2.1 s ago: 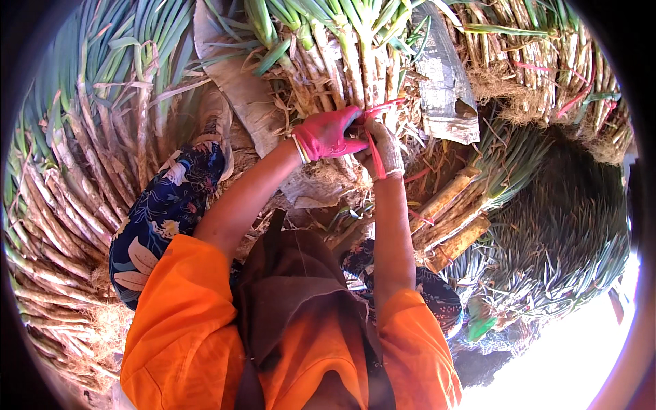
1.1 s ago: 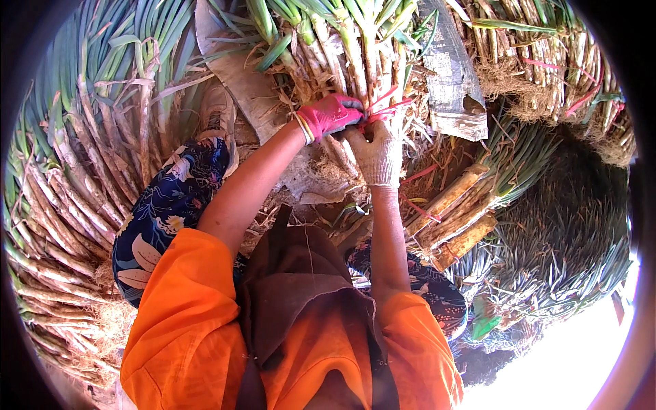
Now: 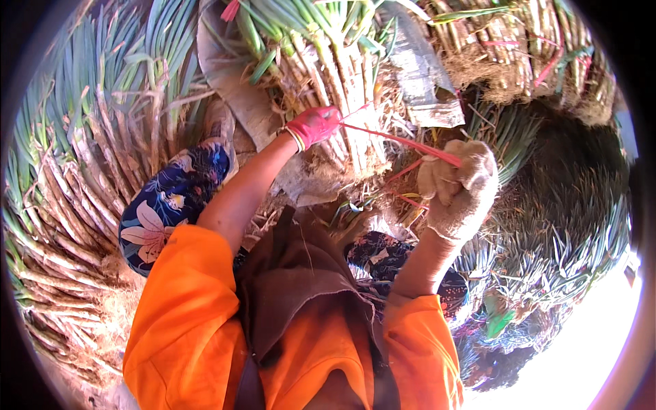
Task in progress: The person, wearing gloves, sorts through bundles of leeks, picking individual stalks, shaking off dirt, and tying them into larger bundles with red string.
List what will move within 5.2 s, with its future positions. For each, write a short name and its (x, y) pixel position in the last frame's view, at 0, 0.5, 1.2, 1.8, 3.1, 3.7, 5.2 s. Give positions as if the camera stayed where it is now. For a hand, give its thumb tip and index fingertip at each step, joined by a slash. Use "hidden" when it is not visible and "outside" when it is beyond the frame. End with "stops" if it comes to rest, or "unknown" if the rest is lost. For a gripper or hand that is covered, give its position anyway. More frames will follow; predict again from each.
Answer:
red string tie: (395, 139) (268, 47) (184, 18) (295, 33) (287, 45) (272, 52) (214, 25)
red string tie: (231, 10) (231, 10) outside outside outside (249, 6) outside
yellow-handled knife: hidden hidden hidden (408, 198) (408, 198) (408, 198) (457, 178)
left hand: (337, 126)/(341, 125) outside outside (334, 25)/(334, 31) (327, 32)/(315, 19) (321, 31)/(315, 23) outside
right hand: (483, 163)/(470, 176) (353, 106)/(348, 101) outside (462, 144)/(460, 145) (453, 150)/(454, 147) (431, 156)/(440, 156) (437, 186)/(441, 182)

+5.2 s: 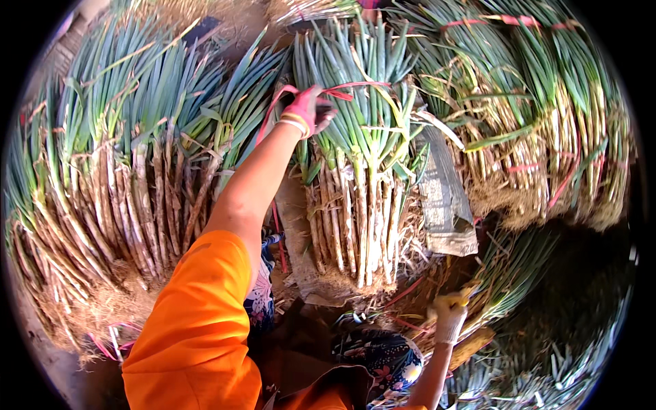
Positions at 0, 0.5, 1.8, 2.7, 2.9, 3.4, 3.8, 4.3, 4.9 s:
red string tie: (269, 118) (270, 217) (264, 195) (266, 200) (266, 201) (264, 197) (257, 200) (254, 205) (248, 170)
red string tie: (348, 87) (338, 87) (321, 90) (327, 89) (326, 89) (323, 91) (319, 90) (321, 98) (270, 94)
yellow-handled knife: (458, 296) (390, 135) (390, 170) (386, 178) (382, 175) (364, 124) (327, 102) (328, 118) (327, 126)
left hand: (313, 89)/(322, 104) (332, 97)/(332, 106) (307, 98)/(307, 115) (314, 107)/(313, 115) (314, 106)/(312, 115) (309, 104)/(309, 108) (301, 100)/(304, 107) (296, 96)/(298, 102) (266, 60)/(272, 69)
right hand: (436, 304)/(440, 300) (390, 127)/(389, 126) (372, 172)/(388, 160) (365, 188)/(386, 179) (361, 177)/(379, 175) (360, 131)/(357, 130) (317, 109)/(323, 110) (323, 131)/(329, 131) (320, 144)/(330, 142)

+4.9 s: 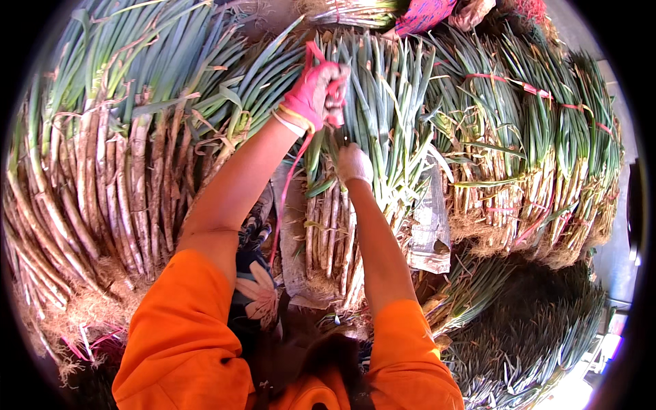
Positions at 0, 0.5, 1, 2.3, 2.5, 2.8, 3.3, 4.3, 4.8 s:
red string tie: (289, 174) (83, 285) (102, 355) hidden hidden hidden hidden hidden hidden
red string tie: (334, 102) (60, 261) (87, 365) hidden hidden hidden hidden hidden hidden
small bunch of leeks: hidden hidden hidden (370, 364) (370, 364) (370, 364) (371, 362) (380, 374) (374, 363)
right hand: (338, 153)/(345, 153) (412, 259)/(406, 262) (395, 270)/(393, 266) (327, 346)/(324, 343) (342, 333)/(341, 331) (344, 345)/(344, 342) (366, 359)/(372, 370) (352, 377)/(355, 375) (341, 367)/(345, 372)

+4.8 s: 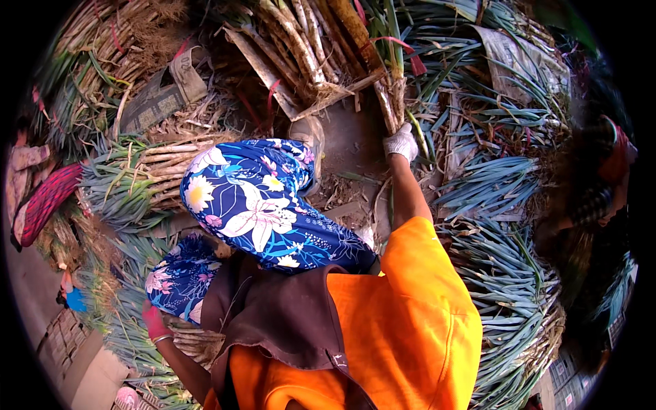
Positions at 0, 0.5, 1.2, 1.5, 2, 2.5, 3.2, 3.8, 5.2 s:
small bunch of leeks: (393, 87) (423, 159) (134, 108) (136, 152) (162, 180) (155, 188) (176, 168) (192, 147) (142, 185)
left hand: (149, 299)/(151, 296) (146, 183)/(168, 140) (109, 218)/(139, 142) (144, 181)/(158, 154) (159, 197)/(165, 174) (173, 199)/(174, 182) (198, 187)/(203, 171) (233, 183)/(240, 176) (127, 183)/(142, 164)
right hand: (388, 139)/(403, 131) (429, 219)/(411, 216) (186, 254)/(165, 198) (195, 202)/(198, 186) (192, 253)/(175, 216) (192, 236)/(172, 212) (210, 203)/(202, 190) (215, 212)/(225, 171) (312, 56)/(327, 27)

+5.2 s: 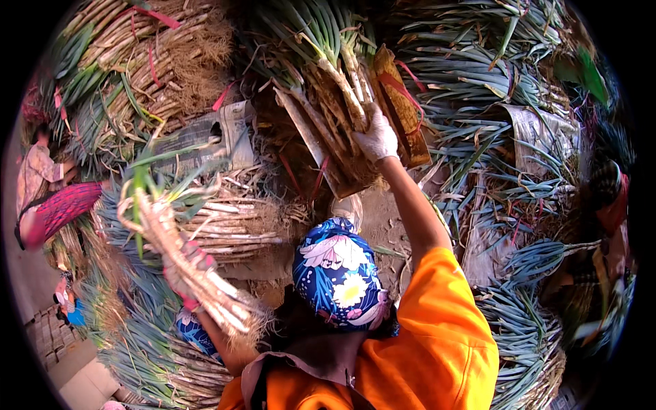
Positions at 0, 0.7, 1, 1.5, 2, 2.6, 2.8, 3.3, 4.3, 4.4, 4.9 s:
small bunch of leeks: (179, 251) (348, 93) (354, 95) (347, 80) (363, 95) (347, 100) stops
loose leek stalks: hidden hidden hidden hidden hidden hidden hidden hidden (188, 230) (186, 237) (172, 262)
left hand: (167, 252)/(183, 234) (358, 104)/(350, 108) (359, 107)/(354, 111) (328, 44)/(309, 38) (363, 43)/(336, 21) (255, 150)/(242, 127) (193, 232)/(186, 221) (120, 277)/(129, 257) (126, 319)/(130, 303) (137, 304)/(144, 285) (205, 287)/(207, 278)
right hand: (356, 133)/(372, 103) (386, 118)/(393, 108) (380, 127)/(392, 103) (365, 147)/(379, 109) (372, 135)/(389, 109) (399, 122)/(408, 103) (383, 133)/(391, 117) (244, 178)/(237, 154) (219, 266)/(216, 251) (213, 276)/(212, 258) (194, 303)/(195, 286)

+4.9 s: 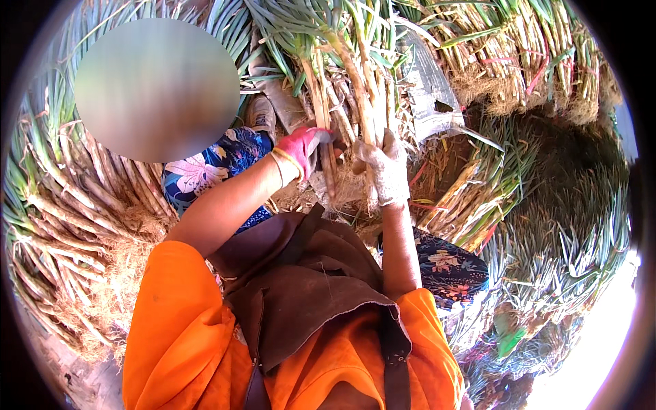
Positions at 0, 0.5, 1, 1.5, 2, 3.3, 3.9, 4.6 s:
handful of leeks with bushy roots: (318, 102) (307, 106) (275, 67) (295, 88) (299, 90) (299, 93) (299, 92) (272, 78)
loose leek stalks: (359, 87) (360, 100) (380, 83) (385, 96) (380, 90) (362, 97) (364, 87) (373, 90)
left hand: (331, 133)/(338, 132) (322, 125)/(329, 129) (289, 60)/(300, 66) (310, 79)/(319, 89) (321, 83)/(329, 92) (315, 82)/(325, 92) (313, 83)/(326, 92) (281, 60)/(295, 74)
right hand: (357, 147)/(361, 136) (330, 155)/(335, 139) (389, 119)/(389, 125) (365, 130)/(381, 116) (348, 121)/(377, 109) (360, 108)/(360, 111) (351, 123)/(358, 120) (358, 132)/(361, 125)

